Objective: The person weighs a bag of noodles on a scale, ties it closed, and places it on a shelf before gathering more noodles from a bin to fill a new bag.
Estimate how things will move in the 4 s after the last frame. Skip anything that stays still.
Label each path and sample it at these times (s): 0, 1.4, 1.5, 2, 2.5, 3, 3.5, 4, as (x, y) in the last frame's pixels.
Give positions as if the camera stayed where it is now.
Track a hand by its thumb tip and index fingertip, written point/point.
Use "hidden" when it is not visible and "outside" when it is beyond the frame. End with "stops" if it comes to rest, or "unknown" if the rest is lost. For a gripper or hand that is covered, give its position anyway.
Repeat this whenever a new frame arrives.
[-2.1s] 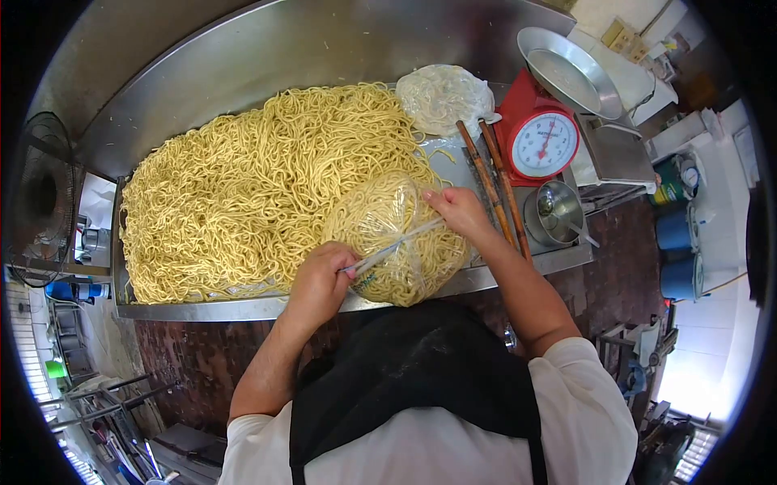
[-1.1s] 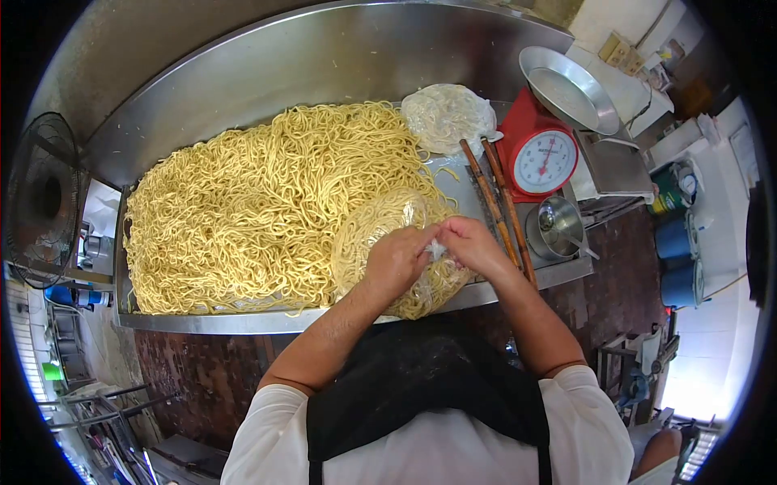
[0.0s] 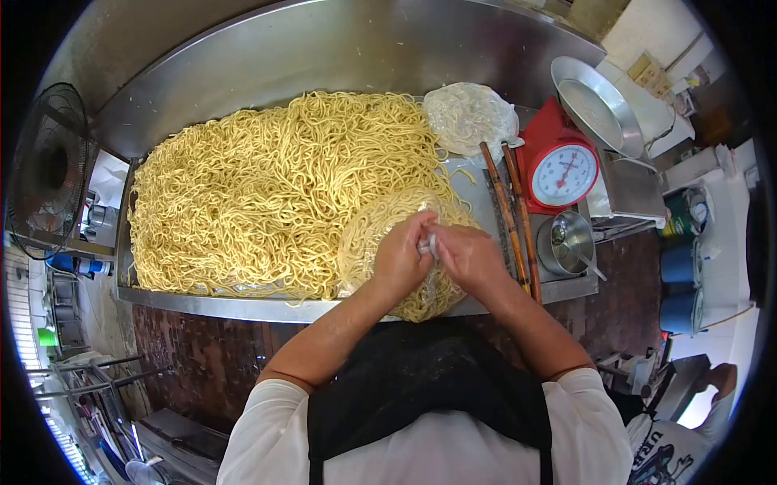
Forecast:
left hand: (432, 246)/(434, 219) (433, 238)/(435, 211) (431, 241)/(436, 215) (429, 252)/(438, 227) (389, 253)/(400, 243) (430, 244)/(434, 225) (428, 246)/(436, 230) (431, 264)/(426, 256)
right hand: (437, 243)/(433, 235) (442, 260)/(445, 247) (443, 247)/(442, 231) (442, 238)/(435, 241) (442, 239)/(443, 239) (441, 255)/(440, 242) (440, 233)/(437, 236) (439, 263)/(440, 263)

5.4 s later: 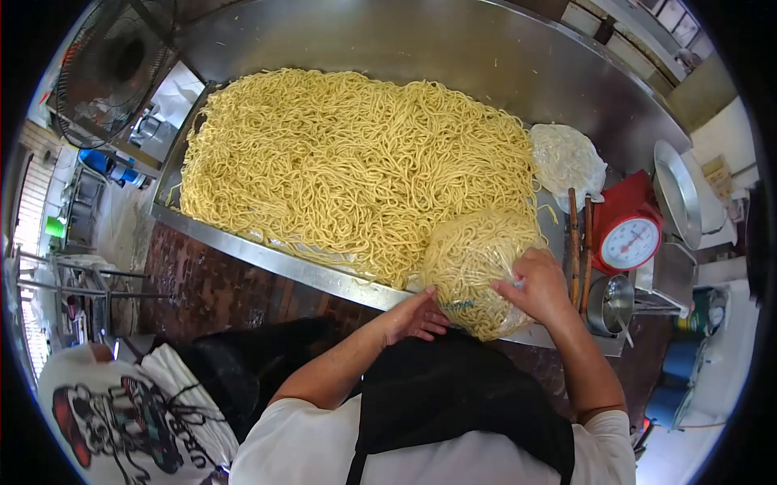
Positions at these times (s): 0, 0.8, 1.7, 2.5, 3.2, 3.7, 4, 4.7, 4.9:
clear plastic bag of yellow noodles: (483, 272) (579, 434) outside outside stops
left hand: (431, 285)/(450, 314) (566, 409)/(564, 408) outside outside outside outside outside (538, 450)/(562, 420) (497, 334)/(504, 291)
right hand: (502, 285)/(521, 281) (588, 467)/(582, 477) outside outside outside outside outside (585, 483)/(600, 476) (563, 438)/(580, 425)

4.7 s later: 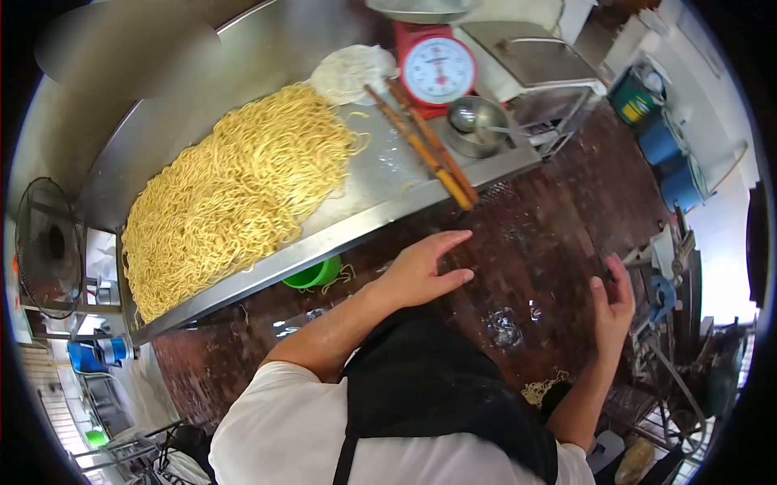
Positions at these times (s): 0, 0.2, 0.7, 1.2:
pile of loose yellow noodles: (233, 200) (233, 200) (227, 194) (238, 172)
left hand: (467, 275)/(466, 231) (316, 204)/(309, 177) (329, 155)/(328, 152) (235, 120)/(232, 119)
right hand: (598, 282)/(610, 261) (476, 243)/(486, 219) (321, 159)/(327, 149) (330, 140)/(329, 132)

